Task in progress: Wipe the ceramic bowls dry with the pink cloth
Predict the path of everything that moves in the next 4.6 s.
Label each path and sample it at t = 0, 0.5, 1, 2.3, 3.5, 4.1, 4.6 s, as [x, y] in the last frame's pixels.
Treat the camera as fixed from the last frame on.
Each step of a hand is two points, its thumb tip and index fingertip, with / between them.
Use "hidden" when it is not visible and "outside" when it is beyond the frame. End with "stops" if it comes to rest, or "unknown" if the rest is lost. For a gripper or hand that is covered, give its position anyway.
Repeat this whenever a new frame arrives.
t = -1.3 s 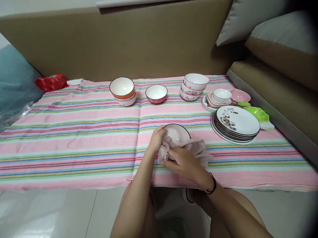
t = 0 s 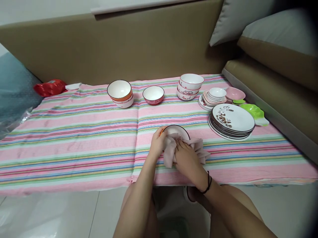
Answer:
orange ceramic bowl with white inside: [175, 138] [174, 137] [159, 156] [148, 128] [192, 114] [192, 110] [192, 108]
pink cloth: [184, 149] [182, 150] [183, 152] [175, 151] stops
left hand: [167, 131]/[170, 128] [164, 130]/[167, 132] [160, 138]/[164, 139] [137, 126]/[139, 125] [159, 123]/[159, 121] [162, 126]/[160, 122] [163, 126]/[160, 123]
right hand: [174, 155]/[171, 144] [169, 158]/[165, 158] [169, 158]/[160, 153] [180, 138]/[175, 137] [195, 118]/[197, 119] [193, 114]/[196, 114] [196, 113]/[197, 112]

